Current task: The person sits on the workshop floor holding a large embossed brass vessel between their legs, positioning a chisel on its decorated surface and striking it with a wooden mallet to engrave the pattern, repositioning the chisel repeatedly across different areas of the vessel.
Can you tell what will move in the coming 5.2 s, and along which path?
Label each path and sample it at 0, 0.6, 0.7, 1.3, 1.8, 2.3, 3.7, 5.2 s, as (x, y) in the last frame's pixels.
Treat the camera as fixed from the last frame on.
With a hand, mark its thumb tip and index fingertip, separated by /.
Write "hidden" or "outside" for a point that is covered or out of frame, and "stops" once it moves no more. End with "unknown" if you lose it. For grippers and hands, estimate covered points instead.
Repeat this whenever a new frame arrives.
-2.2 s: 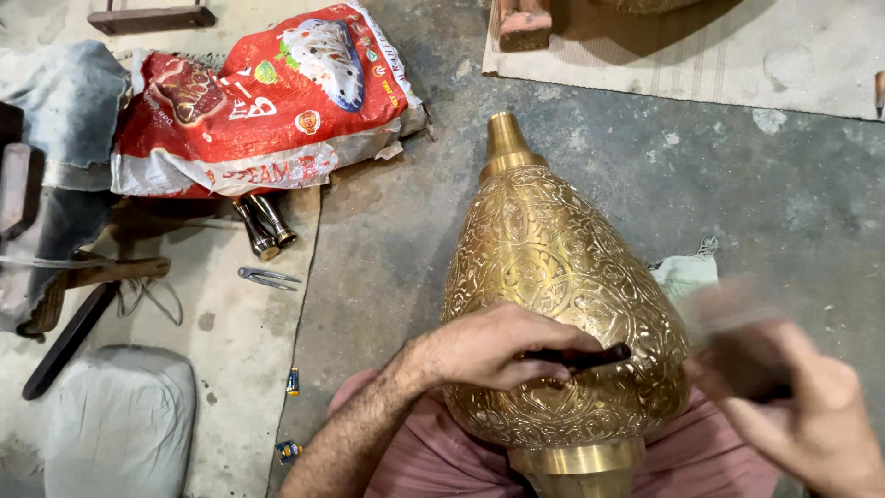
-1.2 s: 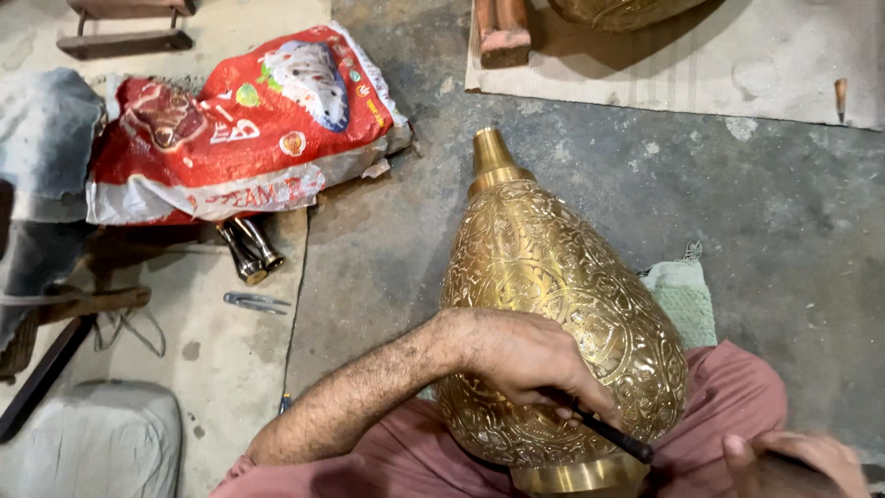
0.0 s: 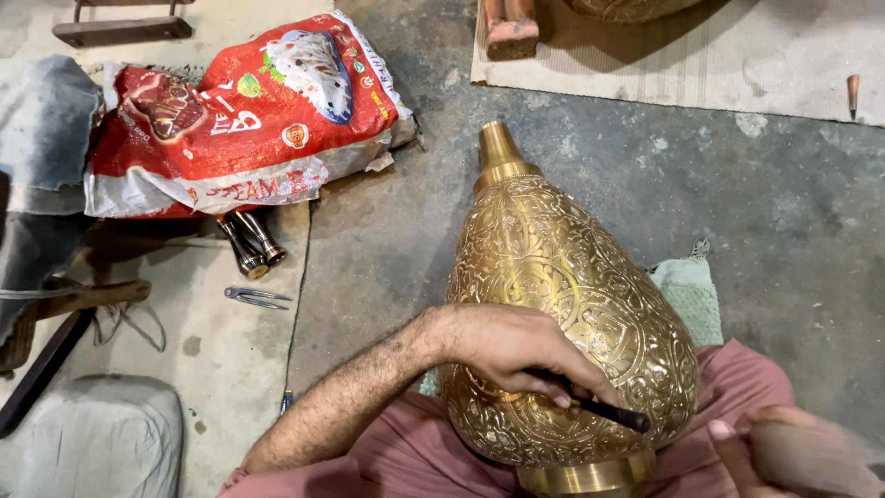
small dark metal chisel: (606, 409) (595, 385) (596, 381) (466, 328) (435, 397) (461, 355) (533, 288) (538, 297)
flat wooden mallet: (805, 457) (703, 381) (811, 388) (824, 366) (798, 416) (741, 357) (577, 226) (589, 245)
left hand: (563, 412)/(621, 403) (558, 401)/(598, 376) (558, 398)/(601, 372) (473, 357)/(477, 327) (457, 421)/(445, 390) (482, 386)/(473, 349) (532, 324)/(534, 280) (537, 331)/(544, 301)
right hand: (735, 450)/(769, 413) (734, 412)/(745, 361) (731, 407)/(740, 356) (748, 390)/(772, 383) (720, 420)/(740, 414) (707, 416)/(713, 403) (648, 253)/(642, 219) (663, 270)/(658, 234)

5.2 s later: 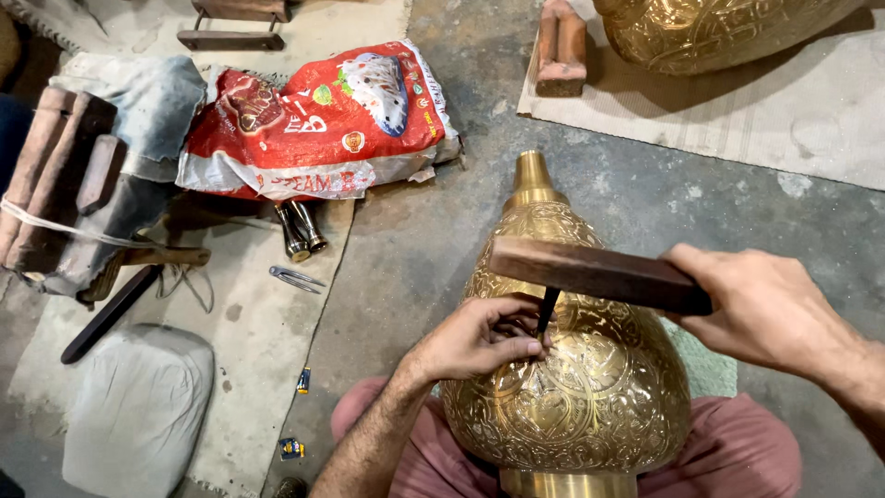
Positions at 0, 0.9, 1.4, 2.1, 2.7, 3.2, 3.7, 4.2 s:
flat wooden mallet: (602, 275) (590, 254) (588, 245) (584, 274) (606, 257) (602, 265) (594, 279) (615, 278)
right hand: (670, 309)/(670, 274) (646, 301)/(661, 273) (642, 303)/(644, 271) (639, 311)/(643, 268) (658, 304)/(669, 278) (661, 315)/(666, 293) (663, 321)/(664, 288) (673, 323)/(684, 295)

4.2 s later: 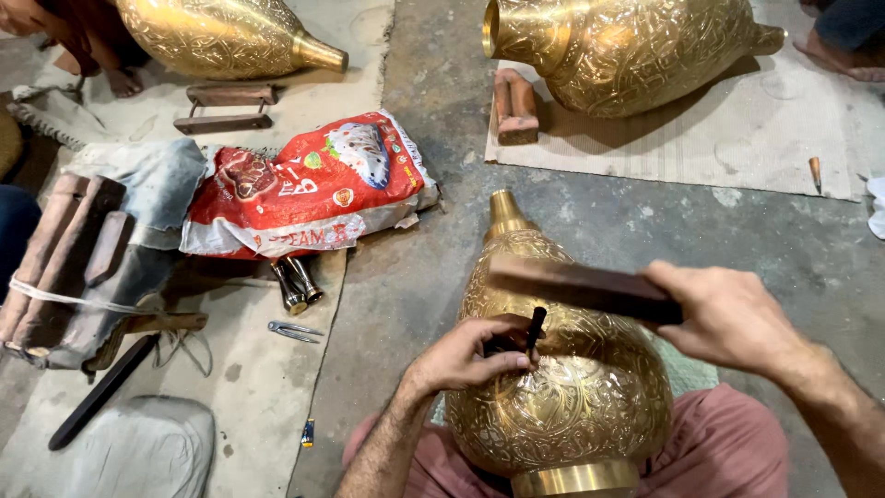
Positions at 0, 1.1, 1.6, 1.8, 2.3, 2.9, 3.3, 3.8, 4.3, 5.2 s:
small dark metal chisel: (534, 335) (538, 340) (541, 340) (544, 340) (545, 343) (546, 349) (548, 355) (550, 359) (549, 366) (551, 373)
flat wooden mallet: (586, 289) (596, 295) (599, 312) (663, 267) (687, 265) (635, 314) (656, 303) (641, 320) (650, 335) (669, 349)
left hand: (526, 365)/(537, 336) (528, 368)/(545, 336) (532, 373)/(546, 347) (530, 371)/(547, 333) (531, 370)/(552, 334) (529, 380)/(547, 346) (529, 381)/(550, 347) (529, 384)/(552, 352) (530, 390)/(555, 360) (530, 394)/(559, 367)
right hand: (641, 321)/(646, 296) (646, 336)/(653, 309) (649, 342)/(660, 318) (665, 340)/(676, 317) (674, 344)/(693, 319) (659, 358)/(679, 320) (671, 353)/(679, 321) (664, 361)/(664, 333) (685, 374)/(691, 347) (688, 394)/(698, 359)

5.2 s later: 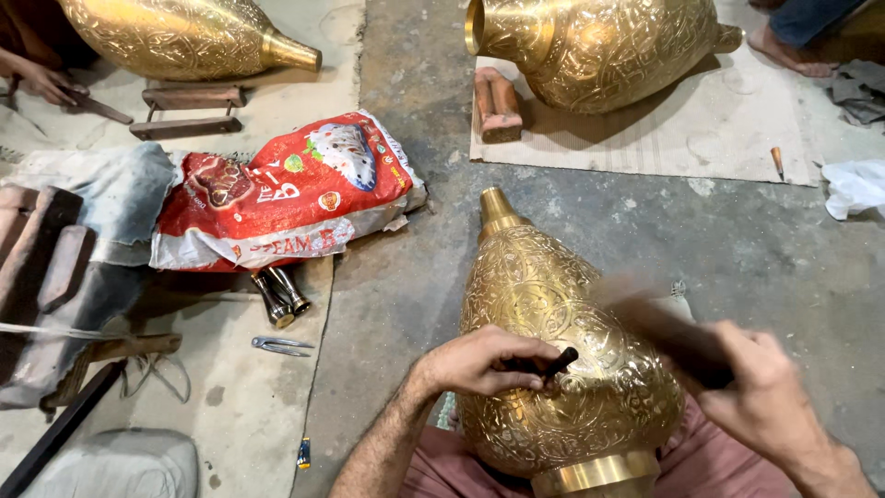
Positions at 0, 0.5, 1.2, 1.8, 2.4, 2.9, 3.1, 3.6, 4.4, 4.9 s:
small dark metal chisel: (559, 364) (557, 371) (556, 375) (553, 377) (545, 378) (531, 315) (536, 300) (553, 315) stops
flat wooden mallet: (664, 332) (657, 343) (716, 339) (639, 357) (688, 345) (716, 308) (691, 310) (665, 317) (645, 296) (666, 265)
left hand: (540, 387)/(566, 357) (536, 388)/(564, 364) (534, 393)/(564, 366) (529, 398)/(556, 376) (525, 396)/(551, 371) (530, 343)/(541, 318) (533, 330)/(544, 302) (536, 343)/(561, 319) stops
right hand: (685, 374)/(691, 339) (681, 379)/(684, 346) (705, 383)/(710, 336) (701, 388)/(706, 347) (699, 382)/(709, 348) (695, 371)/(718, 339) (682, 359)/(702, 317) (676, 356)/(697, 319) (668, 335)/(677, 301) (665, 316)/(680, 293)

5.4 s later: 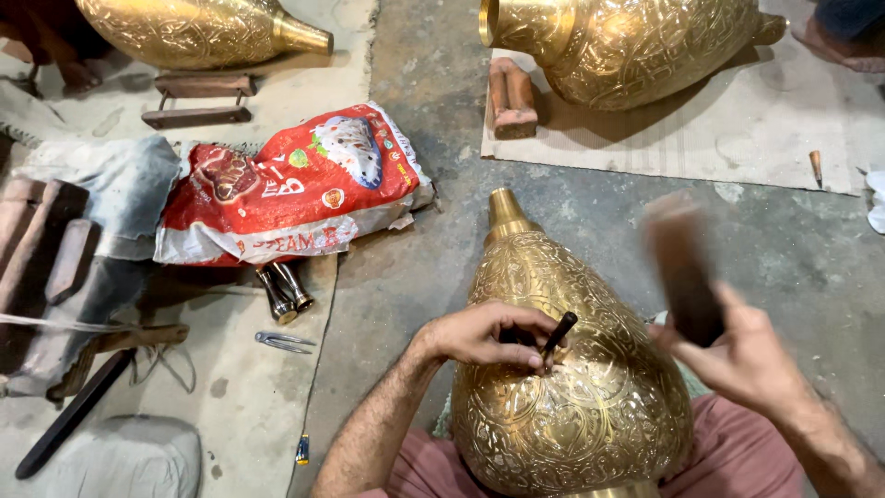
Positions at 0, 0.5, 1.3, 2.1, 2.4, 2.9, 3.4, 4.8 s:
small dark metal chisel: (557, 336) (554, 338) (549, 335) (544, 334) (541, 338) (539, 339) (535, 337) (521, 339)
flat wooden mallet: (684, 271) (685, 268) (664, 261) (615, 302) (609, 300) (606, 301) (619, 289) (580, 273)
left hand: (539, 365)/(563, 336) (537, 366)/(561, 338) (532, 367)/(554, 333) (531, 370)/(549, 337) (528, 371)/(546, 339) (526, 372)/(542, 335) (523, 369)/(538, 332) (516, 372)/(525, 336)
right hand: (665, 332)/(677, 309) (664, 329)/(676, 311) (654, 323)/(666, 305) (646, 321)/(656, 292) (645, 321)/(652, 305) (663, 315)/(653, 291) (647, 311)/(655, 288) (617, 295)/(618, 276)

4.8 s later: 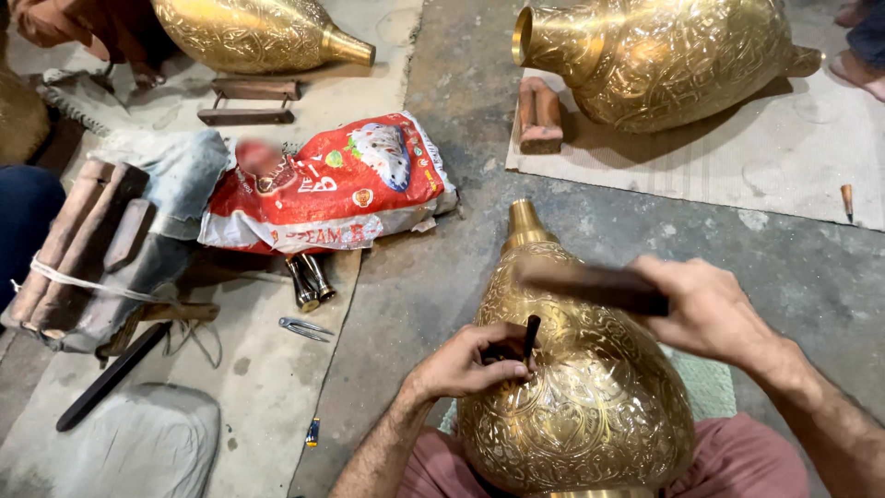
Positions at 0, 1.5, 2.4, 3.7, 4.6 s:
small dark metal chisel: (530, 342) (523, 344) (516, 349) (510, 353) (506, 355)
flat wooden mallet: (592, 285) (569, 303) (583, 237) (562, 247) (538, 289)
left hand: (523, 372)/(534, 341) (519, 376)/(525, 345) (515, 378)/(520, 345) (513, 383)/(515, 350) (512, 387)/(511, 356)
right hand: (627, 309)/(629, 290) (621, 311)/(613, 291) (598, 301)/(592, 272) (592, 296)/(582, 262) (591, 302)/(577, 284)

